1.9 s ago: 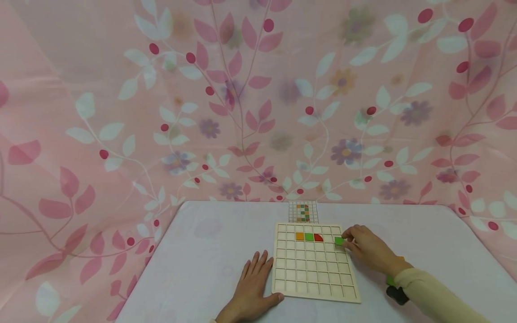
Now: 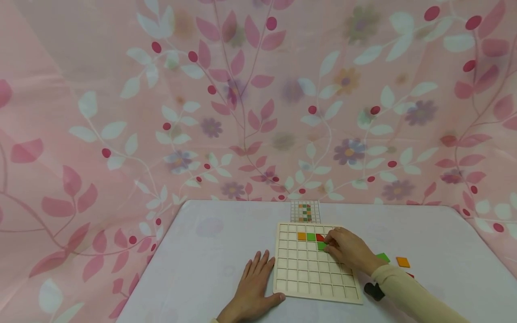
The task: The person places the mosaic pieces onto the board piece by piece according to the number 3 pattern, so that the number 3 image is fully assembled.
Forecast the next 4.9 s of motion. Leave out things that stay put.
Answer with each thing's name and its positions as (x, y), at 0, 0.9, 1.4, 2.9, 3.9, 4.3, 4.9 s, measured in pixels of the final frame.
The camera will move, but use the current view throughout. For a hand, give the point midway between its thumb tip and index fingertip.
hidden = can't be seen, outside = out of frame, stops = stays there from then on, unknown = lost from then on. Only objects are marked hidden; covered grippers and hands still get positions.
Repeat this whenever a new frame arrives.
right hand: (325, 248) (324, 250) (325, 251) (337, 248) (378, 263) stops

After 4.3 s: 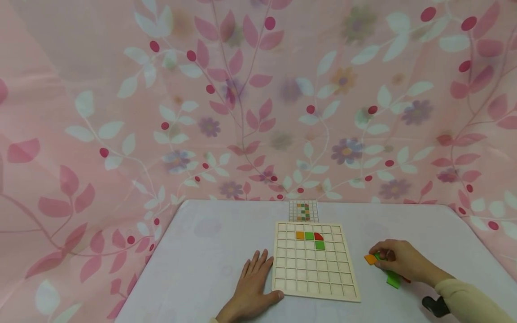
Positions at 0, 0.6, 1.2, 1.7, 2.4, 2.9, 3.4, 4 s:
orange square tile: (371, 259) (369, 258) (366, 257) (356, 251) (335, 253) (327, 255) (324, 254) (321, 254)
right hand: (373, 263) (372, 263) (369, 260) (358, 253) (337, 254) (329, 257) (325, 258) (323, 259)

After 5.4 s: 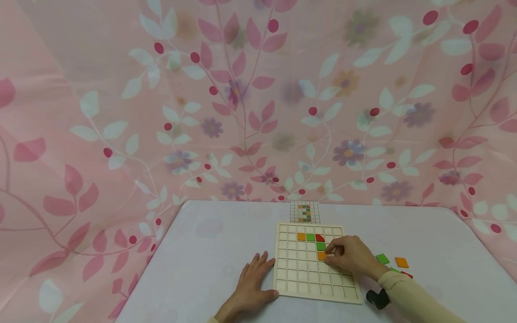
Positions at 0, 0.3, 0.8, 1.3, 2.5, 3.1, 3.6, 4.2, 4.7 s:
green square tile: (383, 259) (383, 259) (383, 259) (382, 259) (380, 256) (371, 251) (356, 251) (341, 249) (326, 249)
right hand: (325, 260) (337, 250) (375, 252) (386, 263) (382, 260) (372, 254) (359, 254) (344, 250) (328, 252)

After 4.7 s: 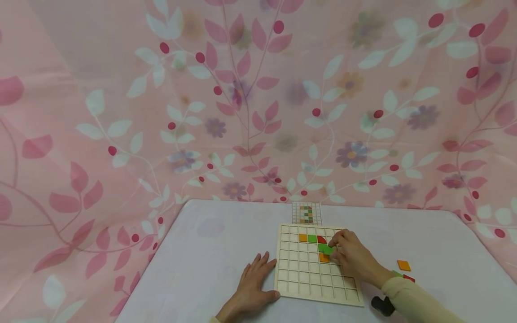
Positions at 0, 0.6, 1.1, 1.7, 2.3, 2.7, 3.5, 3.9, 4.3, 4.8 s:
green square tile: (328, 250) (316, 255) stops
right hand: (329, 253) (315, 259) (314, 261) (314, 261) (313, 261) (312, 260) (329, 255) (363, 255) (399, 261) (401, 266)

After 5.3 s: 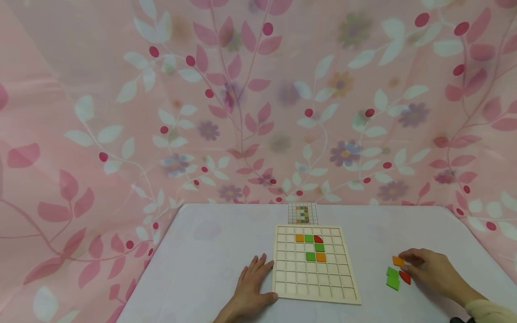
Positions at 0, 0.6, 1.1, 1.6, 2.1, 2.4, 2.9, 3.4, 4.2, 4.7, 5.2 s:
orange square tile: (398, 261) (398, 261) (394, 259) (374, 254) (357, 255) (350, 255) (355, 260) stops
green square tile: (393, 273) (393, 273) (393, 273) (393, 273) (393, 273) (393, 273) (393, 273) (393, 273) (391, 271) (384, 267) (381, 266)
right hand: (401, 265) (403, 265) (398, 262) (379, 258) (360, 258) (354, 258) (358, 265) (375, 268) (393, 274) (385, 270) (384, 270)

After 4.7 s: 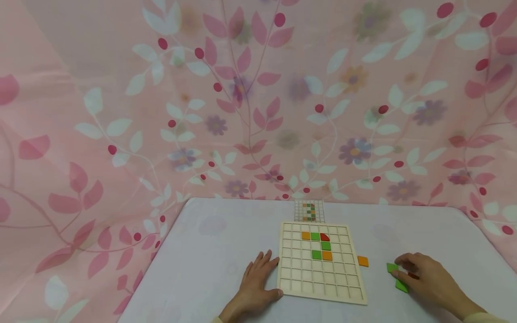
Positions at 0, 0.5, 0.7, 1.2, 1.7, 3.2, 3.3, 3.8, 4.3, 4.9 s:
green square tile: (393, 268) (389, 267) (388, 267) (372, 260) (354, 259) (327, 265) stops
right hand: (393, 272) (392, 271) (390, 270) (375, 266) (355, 264) (329, 269) (329, 270) (329, 272) (329, 270) (358, 262)

